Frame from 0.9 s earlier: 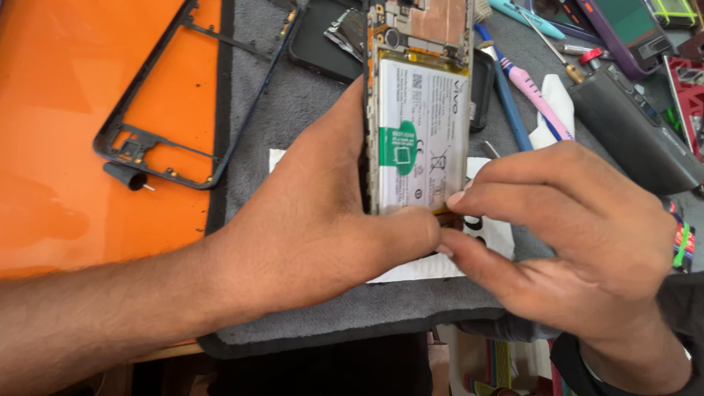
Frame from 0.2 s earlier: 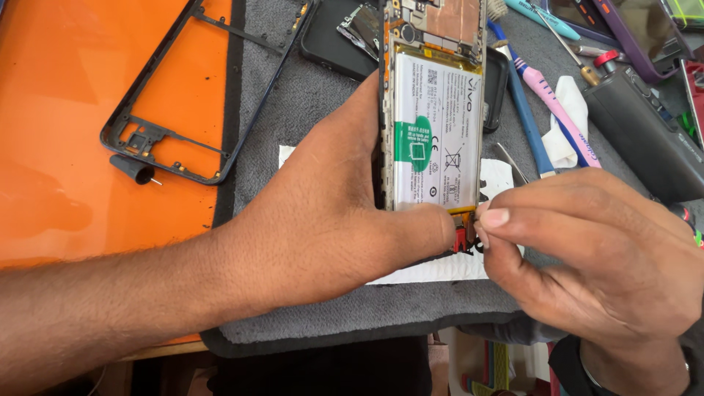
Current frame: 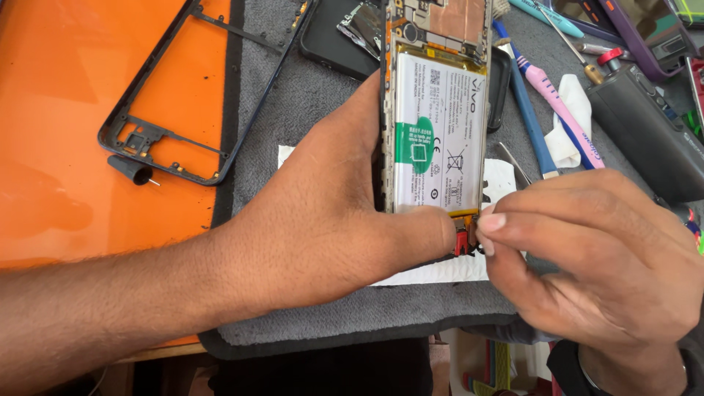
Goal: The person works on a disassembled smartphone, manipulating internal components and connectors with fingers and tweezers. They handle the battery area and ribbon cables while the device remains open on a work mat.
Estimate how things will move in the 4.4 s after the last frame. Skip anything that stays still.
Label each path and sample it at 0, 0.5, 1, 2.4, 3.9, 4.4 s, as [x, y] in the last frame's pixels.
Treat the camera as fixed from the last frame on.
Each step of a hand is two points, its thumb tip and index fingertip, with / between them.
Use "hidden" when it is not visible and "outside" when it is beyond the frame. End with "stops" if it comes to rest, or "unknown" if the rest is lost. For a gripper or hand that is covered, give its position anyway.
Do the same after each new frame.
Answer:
opened smartphone with exposed white battery: [439, 121] [435, 122] [434, 120] [416, 117] [409, 126] [407, 127]
left hand: [444, 233]/[452, 104] [455, 233]/[454, 92] [448, 233]/[448, 97] [453, 214]/[440, 100] [432, 218]/[419, 110] [437, 214]/[425, 107]
right hand: [483, 217]/[498, 208] [482, 220]/[477, 203] [466, 233]/[468, 204] [474, 209]/[477, 194] [459, 224]/[459, 202] [460, 218]/[454, 205]

